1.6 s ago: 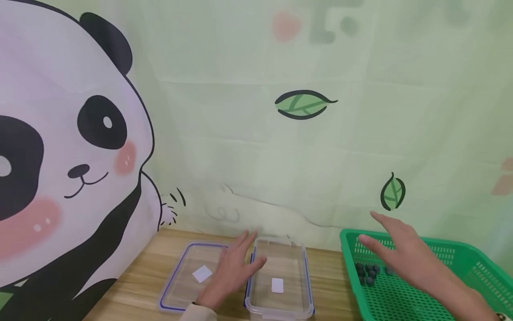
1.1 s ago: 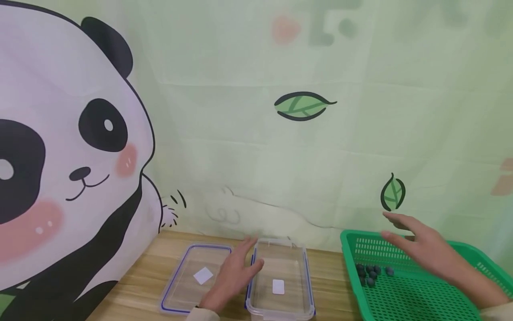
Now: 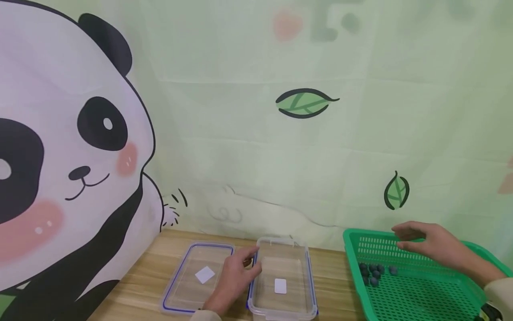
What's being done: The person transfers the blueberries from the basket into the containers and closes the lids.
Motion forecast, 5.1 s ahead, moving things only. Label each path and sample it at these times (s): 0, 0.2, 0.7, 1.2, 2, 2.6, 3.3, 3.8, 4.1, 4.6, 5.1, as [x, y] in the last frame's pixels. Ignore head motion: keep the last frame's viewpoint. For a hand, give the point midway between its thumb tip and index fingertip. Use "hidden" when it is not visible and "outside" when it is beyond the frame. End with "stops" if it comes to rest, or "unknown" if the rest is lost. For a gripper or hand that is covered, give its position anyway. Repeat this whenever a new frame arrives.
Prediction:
blueberry: [394, 270] [394, 270] [394, 270] [394, 270] [392, 270] [382, 239] [365, 222] [334, 230] [319, 238] [301, 246] [278, 274]
right hand: [379, 231] [380, 231] [383, 241] [381, 253] [375, 261] [366, 233] [353, 217] [326, 224] [310, 232] [295, 240] [272, 267]

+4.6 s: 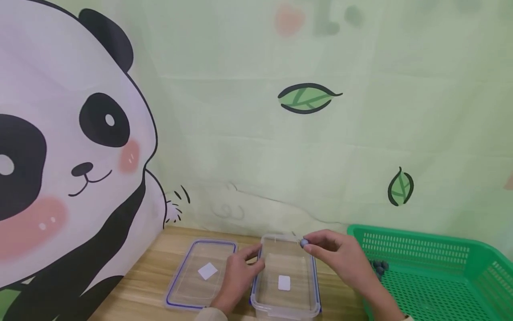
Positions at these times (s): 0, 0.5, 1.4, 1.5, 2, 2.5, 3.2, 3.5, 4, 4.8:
blueberry: [304, 243] [280, 271] [276, 299] stops
right hand: [297, 237] [274, 263] [270, 274] [271, 272] [300, 238] [342, 209] [362, 216] [364, 226] [370, 244] [372, 258]

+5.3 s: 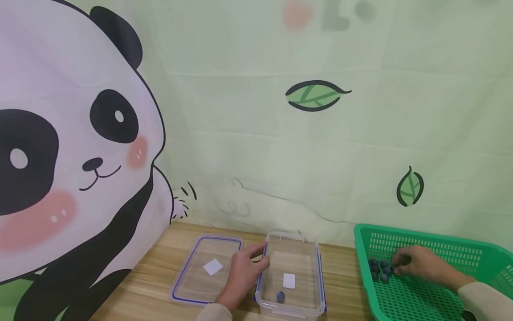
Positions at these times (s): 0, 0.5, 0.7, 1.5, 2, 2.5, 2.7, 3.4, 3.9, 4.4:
blueberry: [394, 268] [387, 254] [383, 240] [364, 216] [329, 235] [294, 258] [288, 266] [282, 279] [275, 313] [275, 313]
right hand: [379, 260] [374, 248] [371, 235] [356, 212] [322, 229] [290, 247] [284, 255] [277, 268] stops

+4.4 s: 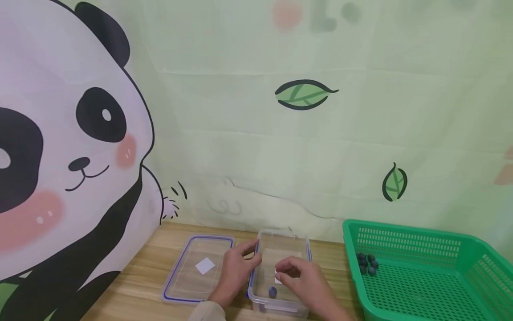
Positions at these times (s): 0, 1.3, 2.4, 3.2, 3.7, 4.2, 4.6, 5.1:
blueberry: [374, 265] [374, 265] [374, 265] [374, 265] [374, 265] [373, 262] [374, 262] [368, 241]
right hand: [271, 263] [316, 204] [358, 210] [365, 238] [365, 252] [362, 255] [361, 255] [356, 235]

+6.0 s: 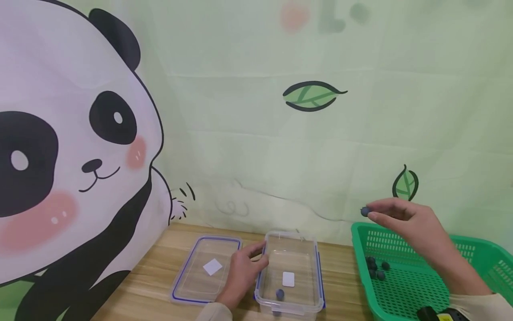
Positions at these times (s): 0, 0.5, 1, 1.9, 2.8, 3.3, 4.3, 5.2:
blueberry: [366, 211] [329, 232] [293, 255] [280, 278] [267, 295] stops
right hand: [357, 208] [323, 227] [289, 247] [275, 269] [276, 270] [280, 261] [338, 203] [368, 208]

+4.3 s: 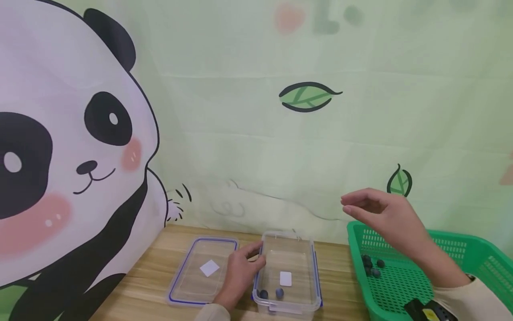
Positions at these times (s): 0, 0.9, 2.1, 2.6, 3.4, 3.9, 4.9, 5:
blueberry: [381, 263] [381, 263] [381, 263] [380, 261] [373, 238] [371, 212] [335, 227] [327, 231]
right hand: [334, 202] [363, 206] [367, 248] [366, 254] [361, 233] [361, 209] [327, 221] [321, 226]

